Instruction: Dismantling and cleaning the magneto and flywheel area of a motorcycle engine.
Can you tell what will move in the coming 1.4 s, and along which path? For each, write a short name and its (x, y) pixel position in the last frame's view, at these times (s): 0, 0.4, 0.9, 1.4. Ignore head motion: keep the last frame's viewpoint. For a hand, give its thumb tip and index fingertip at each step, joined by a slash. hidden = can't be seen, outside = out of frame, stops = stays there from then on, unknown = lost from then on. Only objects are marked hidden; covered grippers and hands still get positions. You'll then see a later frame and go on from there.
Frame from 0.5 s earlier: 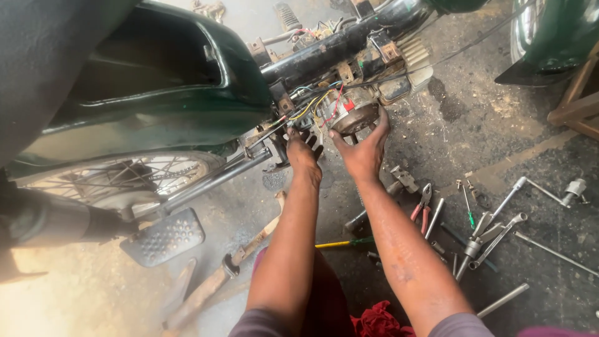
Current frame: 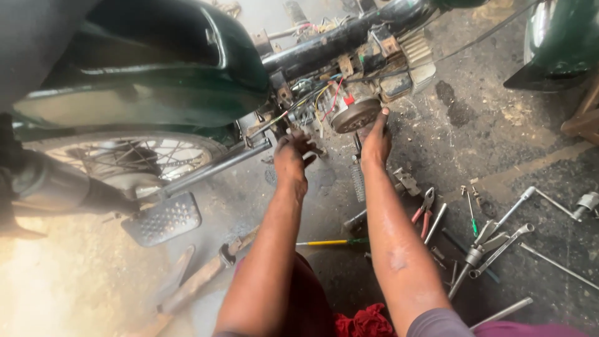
left hand: (296, 137)/(301, 133) (300, 130)/(305, 125) (318, 151)/(325, 152) (329, 153)/(334, 152)
right hand: (384, 111)/(373, 124) (332, 120)/(387, 96) (332, 130)/(386, 102) (330, 125)/(387, 102)

